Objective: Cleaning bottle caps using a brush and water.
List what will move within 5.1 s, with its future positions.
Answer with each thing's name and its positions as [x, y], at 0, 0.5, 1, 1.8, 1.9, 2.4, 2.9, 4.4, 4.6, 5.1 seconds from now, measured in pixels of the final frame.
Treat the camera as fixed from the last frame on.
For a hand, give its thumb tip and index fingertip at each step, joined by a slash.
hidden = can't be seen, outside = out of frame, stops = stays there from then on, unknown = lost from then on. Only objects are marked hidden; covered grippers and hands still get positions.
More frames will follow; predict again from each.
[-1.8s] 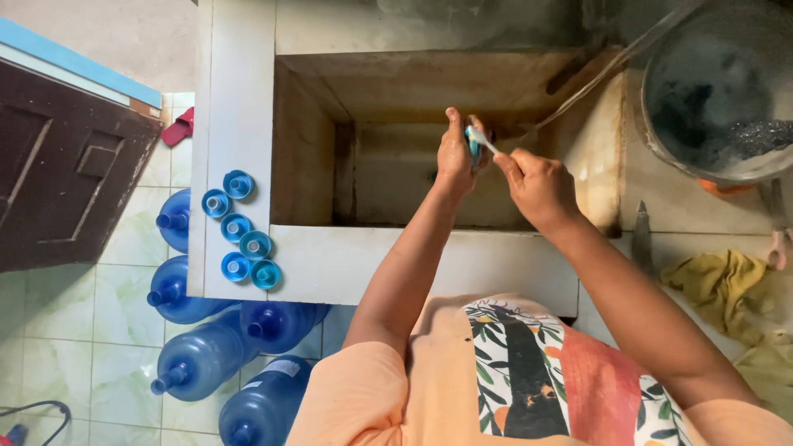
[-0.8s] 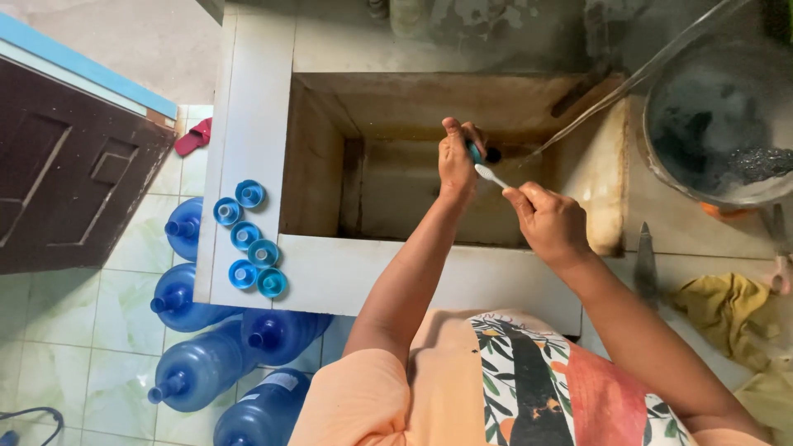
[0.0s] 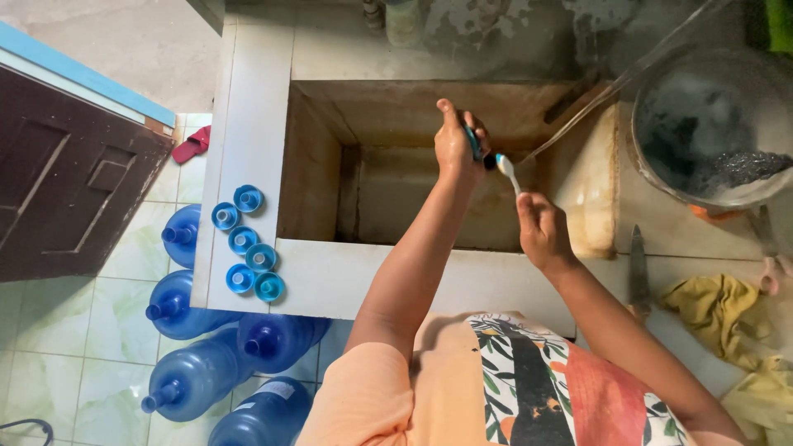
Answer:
blue bottle cap: [473, 142] [470, 154] [474, 163] [547, 150] [531, 139] [514, 150] [502, 150] hidden hidden [573, 150]
white and green toothbrush: [515, 185] [506, 191] [492, 161] [557, 155] [554, 171] [553, 185] [543, 179] hidden hidden [644, 149]
left hand: [438, 99]/[468, 126] [431, 120]/[463, 141] [439, 120]/[476, 148] [518, 116]/[544, 137] [497, 115]/[527, 130] [478, 123]/[506, 135] [467, 119]/[497, 134] [670, 145]/[659, 150] [643, 159]/[640, 159] [580, 112]/[594, 123]
right hand: [513, 198]/[511, 204] [511, 194]/[524, 205] [498, 169]/[510, 182] [563, 162]/[564, 176] [563, 183]/[568, 201] [559, 188]/[570, 202] [550, 181]/[560, 197] [688, 153]/[689, 160] [705, 153]/[704, 153] [650, 170]/[640, 169]

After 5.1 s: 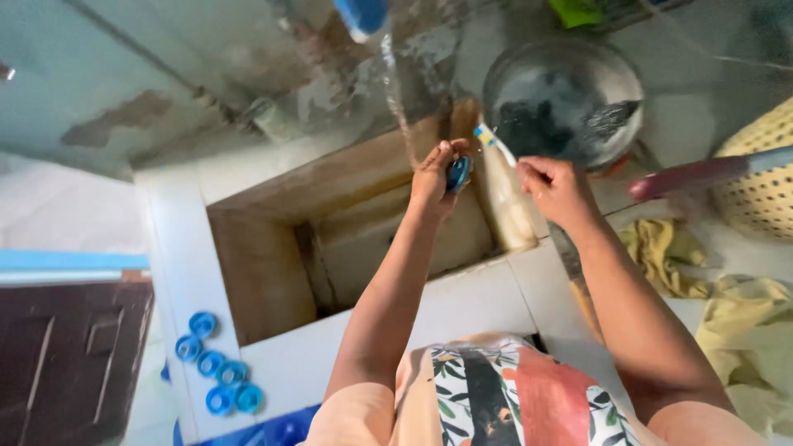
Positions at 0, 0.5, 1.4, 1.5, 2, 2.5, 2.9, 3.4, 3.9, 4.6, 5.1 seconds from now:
blue bottle cap: [457, 173] [403, 219] [403, 220] [388, 217] [394, 221] [399, 219] [386, 218] [378, 218] [385, 208] [397, 193] [383, 182]
white and green toothbrush: [508, 154] [415, 214] [395, 221] [398, 234] [408, 228] [406, 224] [401, 227] [414, 208] [414, 210] [419, 204] [422, 202]
left hand: [446, 141]/[463, 144] [384, 190]/[405, 207] [370, 205]/[388, 208] [355, 208]/[373, 208] [359, 206]/[373, 205] [363, 201]/[386, 201] [335, 212]/[392, 197] [325, 212]/[378, 187] [343, 194]/[393, 182] [356, 178]/[392, 169] [340, 170]/[387, 159]
right hand: [520, 169]/[515, 170] [422, 225]/[427, 219] [406, 228]/[408, 219] [409, 237]/[408, 226] [417, 233]/[419, 224] [414, 229]/[418, 219] [412, 229]/[418, 218] [423, 216]/[426, 207] [426, 219]/[423, 209] [431, 215]/[433, 210] [431, 211]/[433, 204]

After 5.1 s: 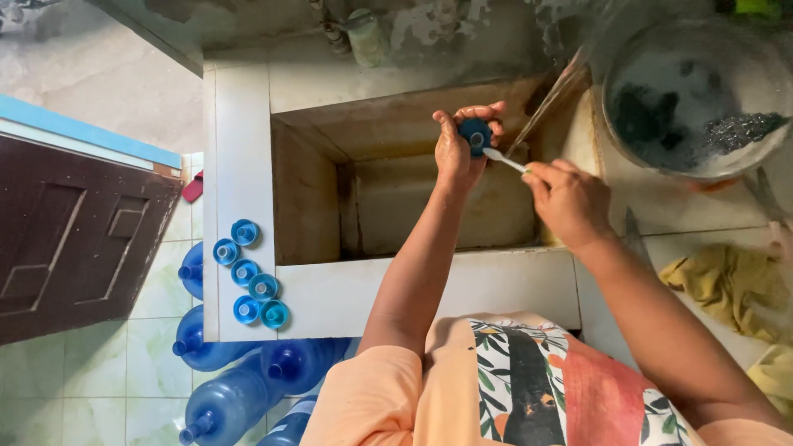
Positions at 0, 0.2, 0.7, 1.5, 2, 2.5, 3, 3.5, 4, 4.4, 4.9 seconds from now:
blue bottle cap: [473, 136] [487, 147] [505, 178] [496, 149] [486, 149] [490, 150] [488, 146] [480, 151] [496, 149] [511, 156] [505, 157]
left hand: [432, 111]/[486, 112] [445, 117]/[510, 116] [508, 127]/[530, 171] [461, 121]/[509, 125] [457, 132]/[490, 138] [458, 131]/[493, 136] [454, 133]/[483, 133] [453, 128]/[486, 135] [466, 134]/[496, 132] [485, 140]/[516, 137] [484, 139]/[512, 139]
right hand: [523, 178]/[527, 172] [524, 172]/[530, 165] [534, 168]/[540, 159] [540, 168]/[538, 168] [515, 184]/[519, 184] [519, 172]/[525, 179] [529, 185]/[533, 186] [516, 180]/[520, 180] [531, 174]/[535, 173] [531, 177]/[537, 179] [528, 175]/[530, 174]

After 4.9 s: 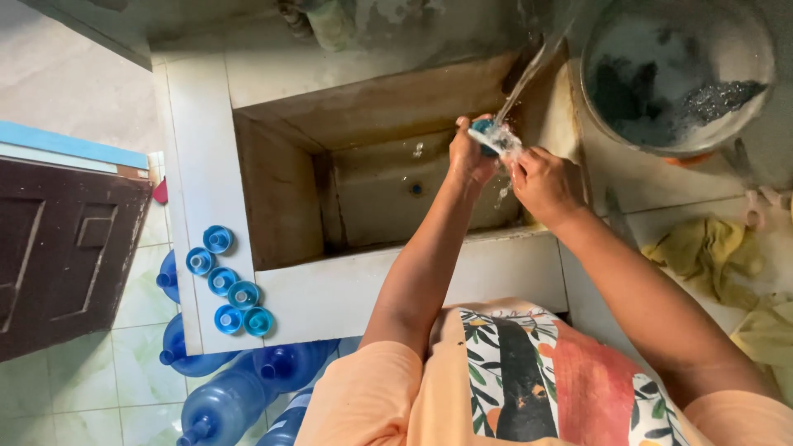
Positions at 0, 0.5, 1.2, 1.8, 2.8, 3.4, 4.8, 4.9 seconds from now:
blue bottle cap: [484, 135] [446, 134] [467, 121] [484, 128] [464, 138] [494, 138] [482, 132] [481, 128]
white and green toothbrush: [504, 152] [499, 129] [508, 139] [508, 139] [498, 183] [512, 157] [517, 164] [515, 166]
left hand: [462, 117]/[490, 116] [415, 118]/[444, 114] [436, 110]/[470, 94] [473, 98]/[495, 123] [454, 100]/[464, 130] [493, 109]/[501, 125] [460, 94]/[516, 100] [452, 94]/[506, 95]
right hand: [508, 155]/[510, 154] [501, 145]/[508, 149] [520, 153]/[519, 154] [529, 137]/[528, 139] [505, 189]/[511, 193] [516, 167]/[521, 172] [526, 170]/[534, 173] [523, 176]/[531, 178]

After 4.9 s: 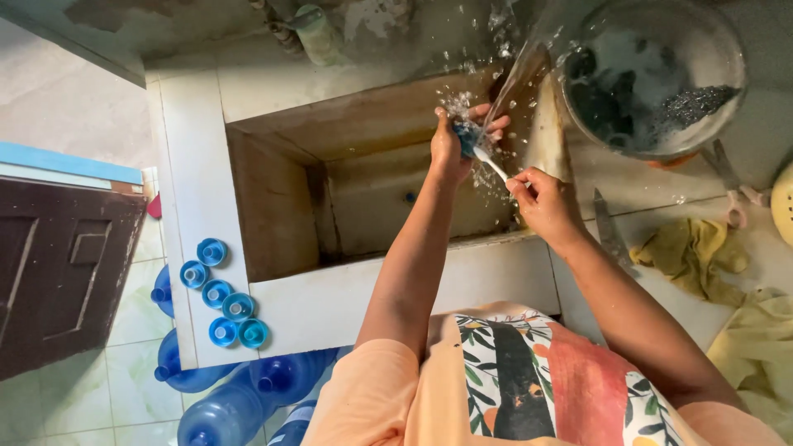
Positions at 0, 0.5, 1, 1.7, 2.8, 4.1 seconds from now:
blue bottle cap: [467, 138] [463, 145] [455, 137] [477, 157] [620, 191] [490, 153]
white and green toothbrush: [501, 173] [499, 180] [501, 173] [621, 200] [628, 206] [628, 206]
orange dish brush: [670, 162] [670, 162] [670, 162] [670, 162] [675, 213] [608, 105]
left hand: [438, 106]/[490, 106] [436, 118]/[458, 130] [424, 107]/[452, 120] [464, 123]/[476, 136] [644, 196]/[649, 194] [473, 124]/[496, 125]
right hand: [508, 183]/[516, 185] [507, 191]/[515, 193] [509, 182]/[516, 186] [621, 205]/[631, 209] [641, 249]/[677, 232] [608, 106]/[622, 99]

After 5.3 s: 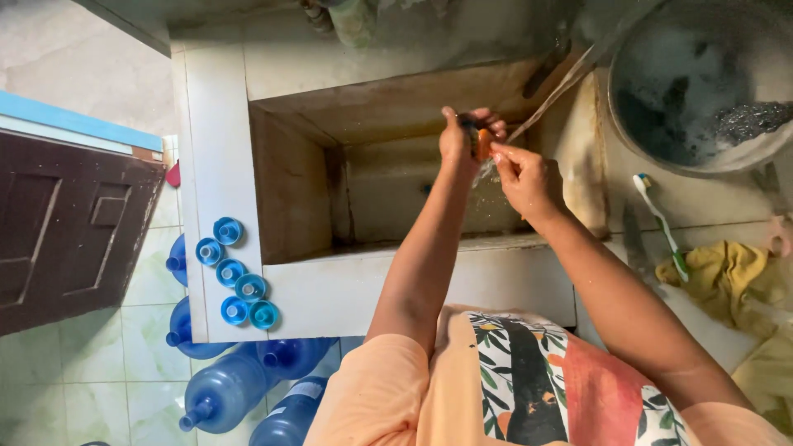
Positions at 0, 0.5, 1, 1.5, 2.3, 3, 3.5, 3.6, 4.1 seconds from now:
blue bottle cap: [467, 128] [482, 141] [495, 154] [489, 147] [480, 136] [474, 111] [468, 115] [481, 106] [494, 126]
orange dish brush: [487, 146] [497, 127] [499, 124] [498, 131] [507, 157] [494, 129] [500, 138] [497, 122] [508, 106]
left hand: [452, 110]/[489, 112] [467, 123]/[500, 119] [476, 120]/[492, 135] [467, 115]/[487, 123] [450, 109]/[479, 122] [442, 91]/[475, 103] [438, 84]/[465, 99] [459, 79]/[491, 91] [470, 94]/[508, 98]
right hand: [497, 155]/[494, 145] [503, 136]/[502, 127] [508, 139]/[502, 123] [505, 142]/[502, 135] [520, 170]/[519, 156] [507, 144]/[506, 129] [509, 151]/[508, 138] [509, 136]/[508, 128] [518, 118]/[514, 105]

